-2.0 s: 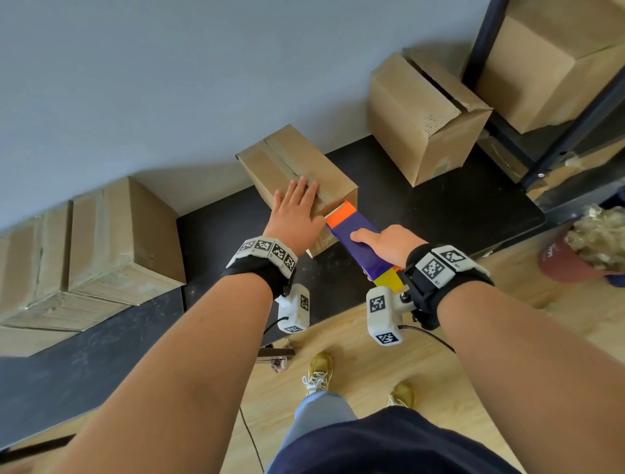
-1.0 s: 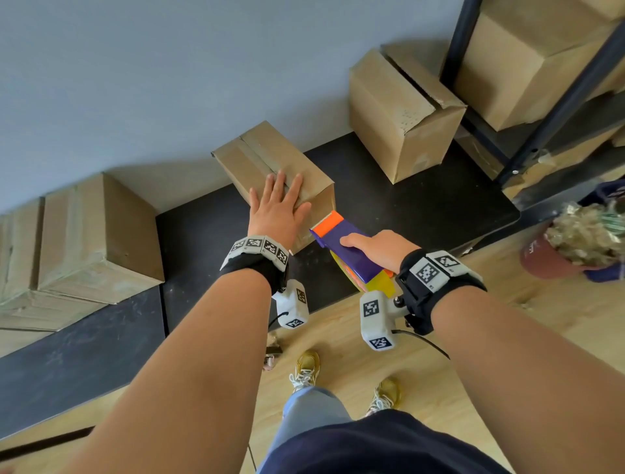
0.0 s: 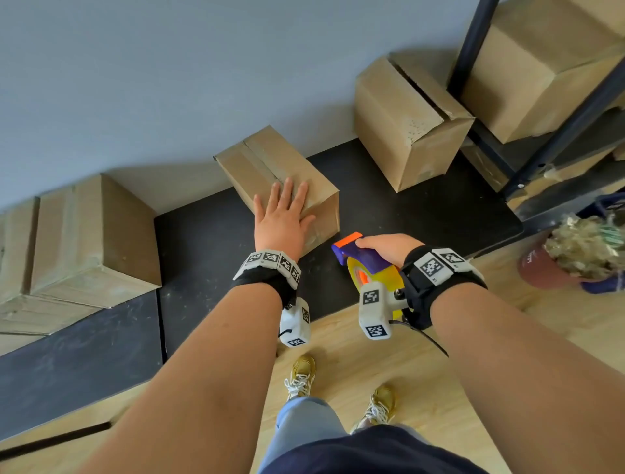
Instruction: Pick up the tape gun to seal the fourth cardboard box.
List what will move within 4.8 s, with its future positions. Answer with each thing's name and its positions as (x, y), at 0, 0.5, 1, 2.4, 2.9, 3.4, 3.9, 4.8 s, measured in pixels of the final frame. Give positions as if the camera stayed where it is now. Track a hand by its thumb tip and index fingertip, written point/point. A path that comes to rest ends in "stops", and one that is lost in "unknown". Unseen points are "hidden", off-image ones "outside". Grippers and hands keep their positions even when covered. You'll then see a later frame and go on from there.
small taped cardboard box: (278, 186) (271, 191) (273, 197) (282, 235) stops
purple and orange tape gun: (366, 264) (372, 259) (377, 246) (366, 219) (353, 218) (366, 221) (358, 216) (357, 218)
left hand: (312, 211)/(303, 180) (318, 204)/(299, 191) (271, 214)/(277, 181) (313, 177)/(321, 192) (298, 187)/(302, 190) (286, 140)/(282, 154) (294, 151)/(289, 163) (291, 159)/(300, 158)
right hand: (354, 243)/(367, 255) (361, 240)/(380, 250) (364, 225)/(384, 238) (355, 197)/(369, 225) (340, 191)/(360, 212) (354, 190)/(376, 203) (345, 187)/(368, 204) (345, 190)/(369, 205)

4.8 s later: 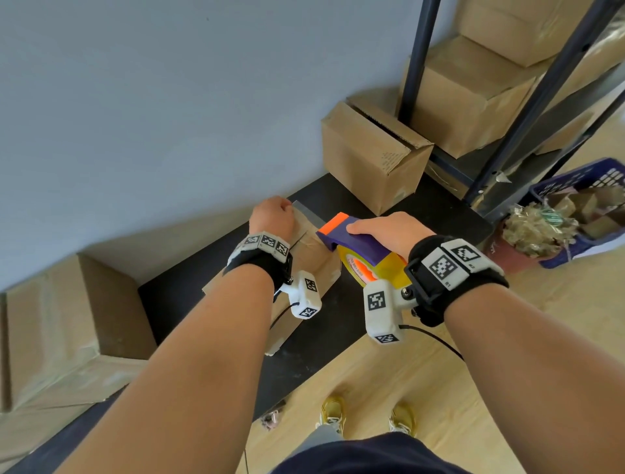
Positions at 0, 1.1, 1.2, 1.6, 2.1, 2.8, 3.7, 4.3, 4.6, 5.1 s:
small taped cardboard box: (283, 274) (282, 276) (281, 277) (278, 273) (273, 272) (276, 274) (275, 274) (286, 240) (283, 239) (281, 238)
purple and orange tape gun: (361, 249) (440, 306) (441, 308) (422, 306) (407, 295) (412, 288) (392, 259) (388, 279) stops
left hand: (282, 204)/(289, 202) (306, 244)/(316, 224) (307, 250)/(319, 226) (336, 241)/(303, 214) (343, 244)/(303, 217) (346, 247)/(303, 217) (344, 255)/(304, 224) (290, 289)/(316, 238) (269, 299)/(282, 264) (255, 293)/(264, 257)
right hand: (347, 227)/(368, 234) (392, 268)/(409, 274) (392, 269)/(409, 275) (380, 272)/(395, 279) (371, 269)/(381, 279) (384, 261)/(401, 272) (368, 287)/(375, 261) (365, 237)/(347, 216) (355, 244)/(326, 226) (334, 249)/(317, 237)

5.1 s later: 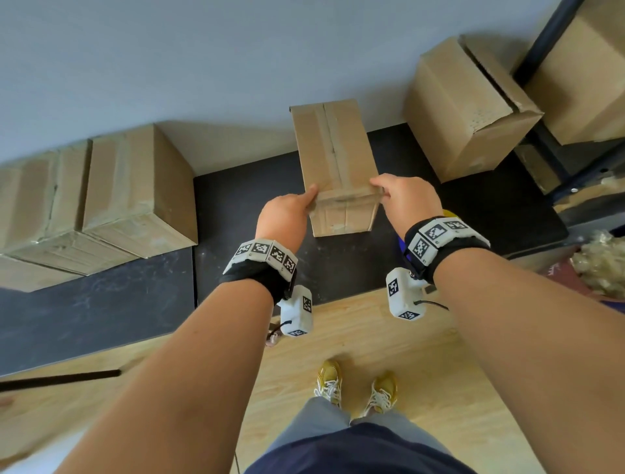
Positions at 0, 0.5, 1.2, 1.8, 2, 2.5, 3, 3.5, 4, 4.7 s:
small taped cardboard box: (336, 166) (338, 166) (338, 166) (338, 165) (337, 165) (338, 166) (345, 161) (342, 166) (310, 185) (304, 199)
purple and orange tape gun: (426, 227) (426, 227) (426, 227) (426, 227) (426, 227) (426, 227) (426, 227) (448, 215) (446, 213) (485, 203)
left hand: (296, 208)/(314, 178) (300, 206)/(313, 179) (317, 199)/(309, 190) (318, 201)/(312, 190) (303, 216)/(311, 185) (306, 205)/(313, 185) (393, 177)/(367, 158) (361, 206)/(352, 190) (312, 228)/(316, 199) (353, 141)/(366, 166)
right hand: (386, 192)/(372, 175) (383, 190)/(374, 180) (381, 195)/(376, 192) (343, 195)/(366, 181) (371, 194)/(373, 188) (378, 190)/(373, 186) (426, 222)/(430, 224) (401, 244)/(418, 246) (422, 196)/(420, 213) (424, 163)/(433, 193)

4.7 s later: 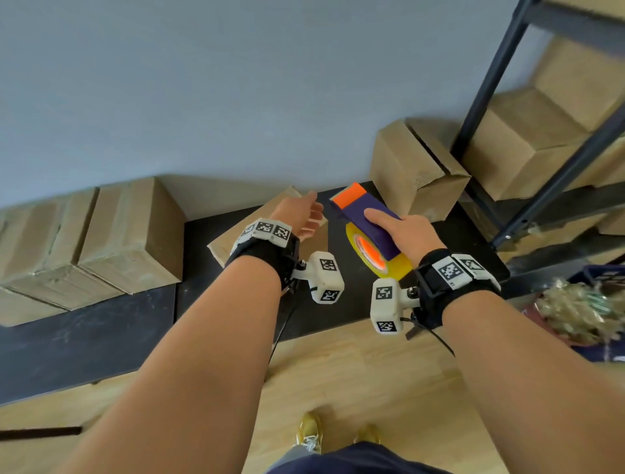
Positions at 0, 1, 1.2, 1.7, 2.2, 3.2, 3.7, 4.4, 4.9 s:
purple and orange tape gun: (371, 231) (374, 245) (382, 249) (421, 269) (370, 224) (316, 203) (320, 209) (355, 234) (368, 252)
left hand: (315, 193)/(326, 213) (312, 215)/(316, 216) (319, 206)/(319, 213) (303, 189)/(300, 204) (289, 168)/(287, 181) (287, 186)/(281, 197) (286, 186)/(285, 187) (303, 202)/(294, 198) (325, 214)/(292, 189)
right hand: (366, 210)/(377, 234) (359, 218)/(371, 242) (363, 220)/(378, 240) (392, 238)/(405, 254) (357, 205)/(377, 220) (331, 204)/(353, 217) (333, 205)/(352, 220) (351, 225)/(371, 241) (357, 241)/(378, 256)

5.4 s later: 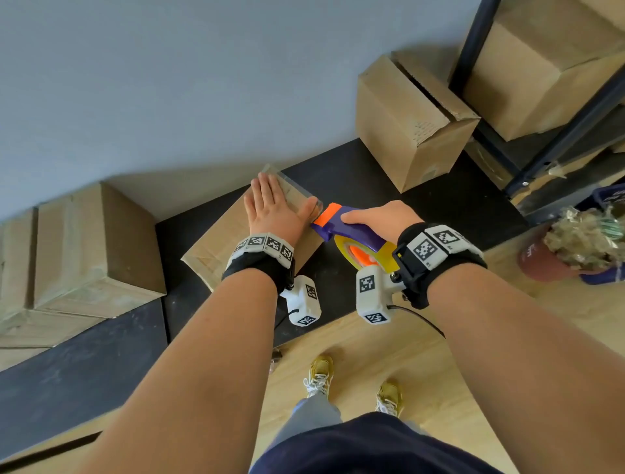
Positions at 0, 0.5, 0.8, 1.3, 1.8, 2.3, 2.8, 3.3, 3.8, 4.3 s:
small taped cardboard box: (252, 233) (255, 234) (254, 235) (254, 236) (250, 237) (253, 233) (242, 217) (237, 207) stops
purple and orange tape gun: (355, 237) (369, 253) (375, 227) (380, 233) (365, 237) stops
left hand: (313, 197)/(269, 174) (311, 197)/(269, 176) (320, 199)/(269, 177) (321, 211)/(272, 173) (307, 221)/(305, 204) (265, 282)/(277, 247) (231, 255)/(248, 244) (222, 242)/(223, 228) stops
right hand: (342, 217)/(366, 224) (359, 233)/(376, 241) (367, 230)/(380, 231) (361, 260)/(376, 236) (370, 219)/(372, 219) (338, 202)/(327, 198) (299, 214)/(303, 230) (294, 211)/(295, 217) (295, 203)/(298, 210) (297, 219)/(290, 207)

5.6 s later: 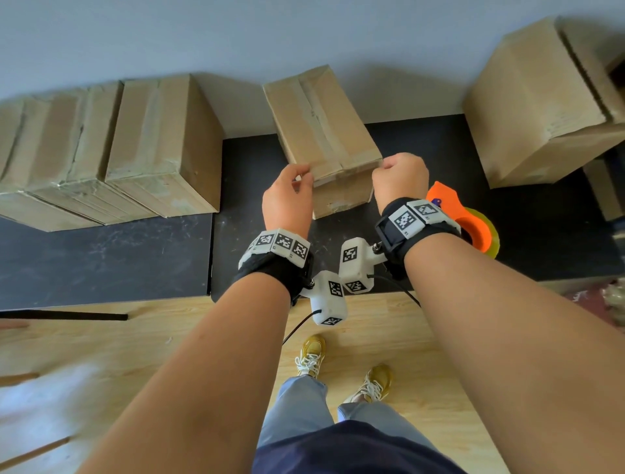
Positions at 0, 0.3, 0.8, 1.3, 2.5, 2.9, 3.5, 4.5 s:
small taped cardboard box: (322, 140) (325, 142) (330, 141) stops
left hand: (306, 173)/(308, 166) (296, 184)/(307, 163) (304, 182)/(305, 161) (298, 174)/(305, 161) (339, 179)/(336, 173) (359, 175)/(358, 178) (362, 168)/(360, 173) (302, 176)/(304, 181)
right hand: (387, 168)/(377, 168) (399, 163)/(388, 149) (398, 167)/(379, 161) (394, 173)/(379, 166) (395, 171)/(373, 166) (380, 171)/(377, 170) (380, 170)/(378, 175) (363, 172)/(373, 166)

